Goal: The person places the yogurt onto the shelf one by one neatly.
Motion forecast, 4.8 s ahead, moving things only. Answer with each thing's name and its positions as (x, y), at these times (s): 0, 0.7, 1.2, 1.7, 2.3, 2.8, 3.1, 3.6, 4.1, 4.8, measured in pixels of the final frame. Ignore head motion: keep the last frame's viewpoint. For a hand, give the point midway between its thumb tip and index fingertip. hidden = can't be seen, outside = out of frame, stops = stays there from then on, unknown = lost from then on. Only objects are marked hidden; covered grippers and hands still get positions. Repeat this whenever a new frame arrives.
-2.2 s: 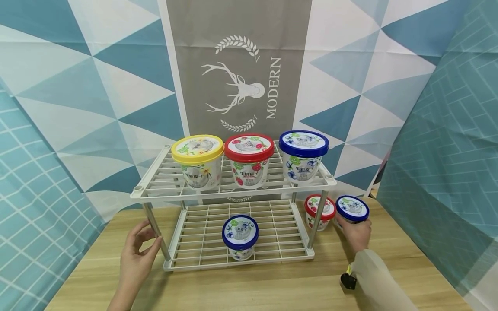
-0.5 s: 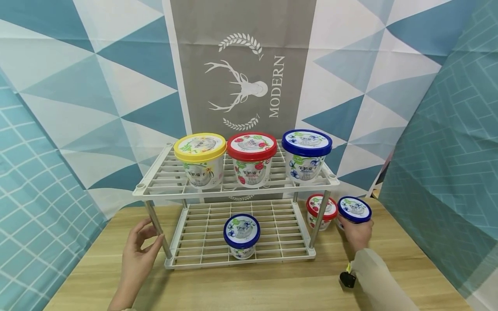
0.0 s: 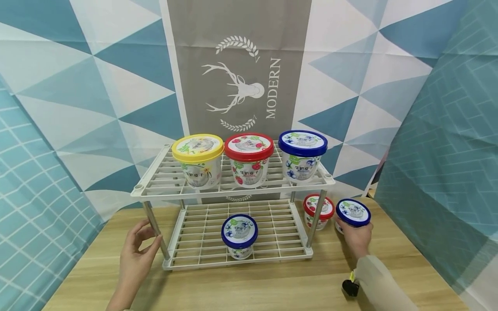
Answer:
blue-lidded yogurt tub: (352, 217) (359, 225) (355, 231) (348, 237) (341, 248) (332, 253) (326, 255) (317, 255) (311, 253) (308, 249)
right hand: (353, 221) (361, 230) (357, 237) (348, 244) (342, 254) (332, 260) (326, 261) (317, 262) (310, 259) (306, 255)

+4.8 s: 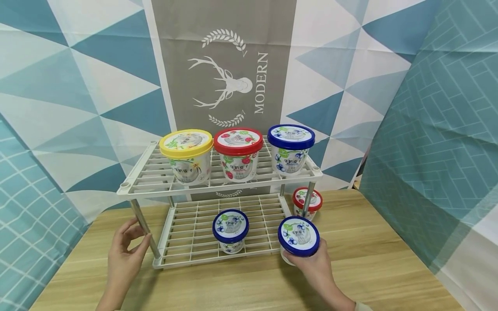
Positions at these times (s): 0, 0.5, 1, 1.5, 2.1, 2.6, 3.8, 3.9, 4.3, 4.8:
blue-lidded yogurt tub: (298, 241) (293, 239) (288, 237) (283, 235) (280, 233) (277, 230) (271, 229) stops
right hand: (297, 247) (291, 245) (286, 242) (281, 239) (278, 237) (276, 234) (269, 234) stops

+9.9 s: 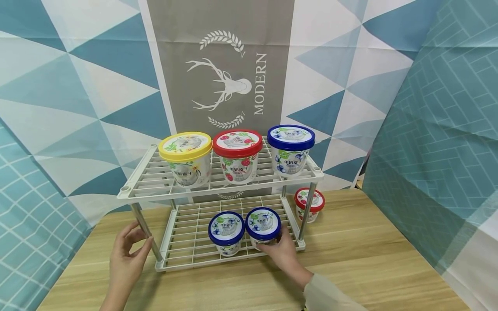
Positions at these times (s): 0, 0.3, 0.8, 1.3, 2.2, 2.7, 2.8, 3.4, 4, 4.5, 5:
right hand: (262, 238) (267, 238) (287, 240) (319, 228) (327, 217) (319, 213) (318, 213) (315, 212) (310, 211) stops

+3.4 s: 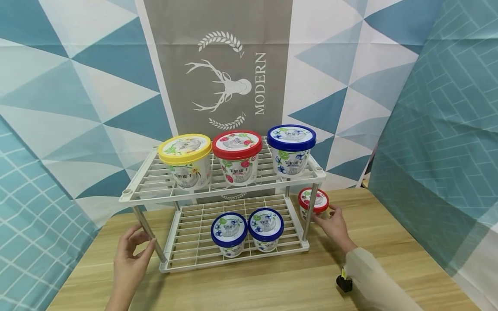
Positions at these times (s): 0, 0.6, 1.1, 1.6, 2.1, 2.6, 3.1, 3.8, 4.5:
red-lidded yogurt tub: (313, 205) (313, 204) (313, 205) (313, 204) (313, 204) (315, 206) (323, 209) (330, 216) (331, 224)
right hand: (319, 213) (314, 211) (312, 210) (313, 210) (313, 209) (315, 210) (324, 213) (331, 220) (332, 227)

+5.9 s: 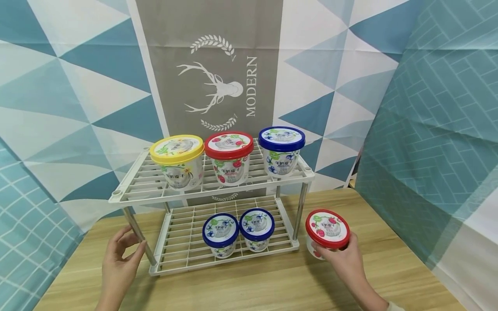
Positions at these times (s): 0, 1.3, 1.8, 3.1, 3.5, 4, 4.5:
red-lidded yogurt tub: (326, 234) (312, 242) (303, 247) (278, 254) (270, 254) (259, 255) (248, 259)
right hand: (327, 237) (312, 247) (303, 252) (277, 258) (268, 258) (256, 260) (246, 262)

